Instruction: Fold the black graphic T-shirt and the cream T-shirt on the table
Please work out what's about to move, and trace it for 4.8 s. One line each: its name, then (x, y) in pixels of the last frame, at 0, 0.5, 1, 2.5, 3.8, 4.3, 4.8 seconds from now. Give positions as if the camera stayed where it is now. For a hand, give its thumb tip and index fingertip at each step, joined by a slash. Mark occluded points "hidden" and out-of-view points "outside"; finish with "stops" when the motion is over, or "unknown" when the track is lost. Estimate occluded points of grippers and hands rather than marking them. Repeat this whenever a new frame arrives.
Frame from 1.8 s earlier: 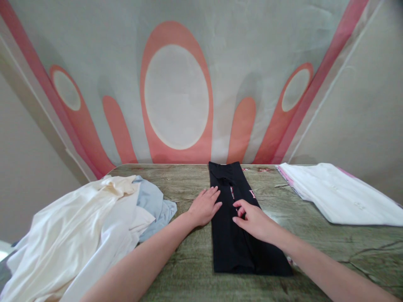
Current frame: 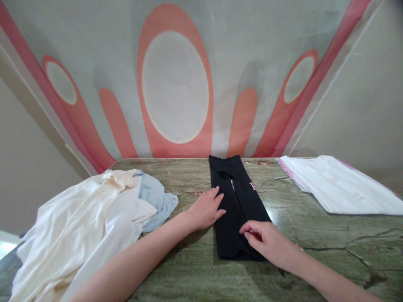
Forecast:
black graphic T-shirt: (241, 207) (240, 207) (242, 209) (242, 213) (239, 216) stops
left hand: (226, 212)/(225, 195) (235, 221)/(233, 201) (238, 210)/(234, 192) (246, 221)/(246, 219) (240, 189)/(235, 186) (238, 175)/(234, 181) (229, 175)/(228, 177)
right hand: (247, 234)/(241, 238) (250, 226)/(245, 227) (232, 174)/(233, 169) (267, 267)/(256, 250) (278, 259)/(269, 258) (276, 260)/(267, 260) (277, 261)/(268, 261)

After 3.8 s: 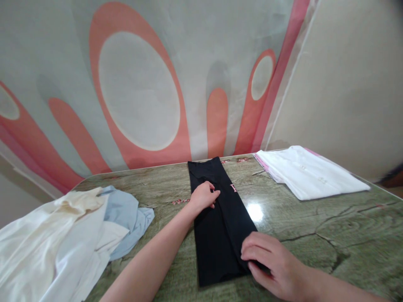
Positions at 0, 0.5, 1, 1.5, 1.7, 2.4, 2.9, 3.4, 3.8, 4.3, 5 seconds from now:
black graphic T-shirt: (222, 220) (222, 220) (221, 220) (221, 220) (222, 220) (224, 219) (225, 218) (225, 218) (224, 219) (225, 218) (216, 206)
left hand: (219, 192)/(215, 190) (216, 178)/(212, 185) (208, 179)/(207, 181) (206, 181)/(204, 183) (208, 181)/(205, 178) (218, 212)/(217, 204) (211, 190)/(204, 178) (200, 184)/(193, 175) (203, 184)/(204, 177) (192, 175)/(189, 169) (192, 165)/(188, 157)
right hand: (254, 264)/(244, 265) (252, 265)/(243, 268) (253, 266)/(244, 269) (252, 275)/(242, 273) (252, 276)/(242, 272) (234, 208)/(224, 198) (211, 184)/(211, 173) (210, 184)/(209, 171) (205, 191)/(202, 182) (224, 169)/(223, 165) (215, 159)/(218, 154)

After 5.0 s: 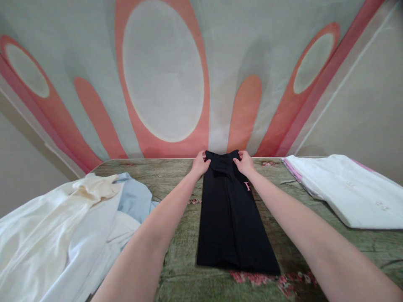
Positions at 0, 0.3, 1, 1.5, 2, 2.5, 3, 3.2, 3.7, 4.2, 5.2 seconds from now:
left hand: (209, 160)/(205, 151) (225, 207)/(226, 201) (238, 273)/(236, 263) (239, 273)/(234, 262) (223, 256)/(225, 254) (234, 273)/(239, 260) outside/(251, 254) outside/(251, 254) (190, 249)/(217, 232) (203, 252)/(225, 242) (210, 224)/(221, 229)
right hand: (235, 158)/(239, 152) (238, 169)/(238, 162) (249, 269)/(246, 265) (249, 257)/(251, 263) (250, 258)/(251, 261) (246, 276)/(242, 273) (253, 241)/(242, 235) (250, 246)/(234, 230) (280, 237)/(252, 229) (271, 241)/(248, 241) (273, 250)/(258, 227)

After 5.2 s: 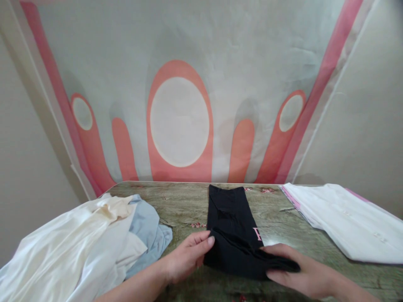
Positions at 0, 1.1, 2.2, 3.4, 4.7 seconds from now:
black graphic T-shirt: (234, 233) (231, 207) (231, 207) (231, 206) (232, 203)
left hand: (214, 241)/(224, 248) (215, 194)/(217, 187) (218, 198)/(209, 182) (214, 188)/(212, 178) (245, 213)/(245, 203)
right hand: (275, 277)/(260, 254) (243, 189)/(241, 194) (241, 193)/(239, 191) (240, 188)/(241, 185) (256, 214)/(251, 206)

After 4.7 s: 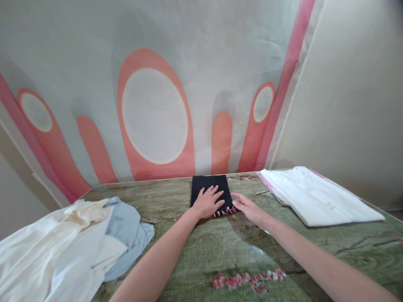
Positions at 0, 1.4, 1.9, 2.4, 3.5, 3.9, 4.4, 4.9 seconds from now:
black graphic T-shirt: (212, 195) (210, 196) (210, 198) (210, 199) (209, 217) (211, 210) (204, 216) (202, 216)
left hand: (224, 202)/(224, 193) (223, 210)/(223, 198) (193, 226)/(195, 210) (190, 221)/(191, 223) (216, 265)/(219, 232) (173, 221)/(189, 208) (203, 231)/(208, 215) (204, 238)/(211, 222)
right hand: (233, 202)/(230, 195) (229, 239)/(227, 212) (230, 233)/(225, 211) (234, 220)/(223, 218) (234, 217)/(226, 210) (227, 226)/(223, 220) (241, 210)/(225, 208) (247, 216)/(228, 218)

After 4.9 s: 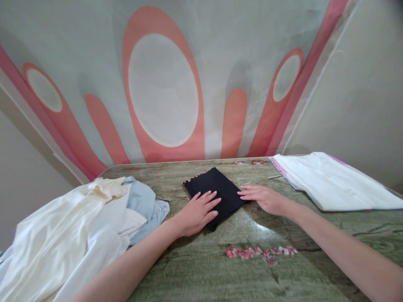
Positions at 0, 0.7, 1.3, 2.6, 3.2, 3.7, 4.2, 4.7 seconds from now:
black graphic T-shirt: (214, 195) (215, 194) (220, 199) (217, 195) (216, 193) (220, 188) (237, 216) (222, 211)
left hand: (218, 214)/(223, 201) (224, 235)/(230, 210) (219, 194)/(217, 180) (212, 232)/(221, 211) (218, 220)/(224, 209) (211, 197)/(217, 194) (205, 161)/(207, 162) (207, 178)/(206, 177)
right hand: (258, 197)/(239, 198) (248, 209)/(235, 201) (223, 189)/(217, 178) (253, 209)/(240, 202) (250, 206)/(243, 203) (247, 194)/(238, 190) (256, 158)/(247, 153) (232, 176)/(230, 177)

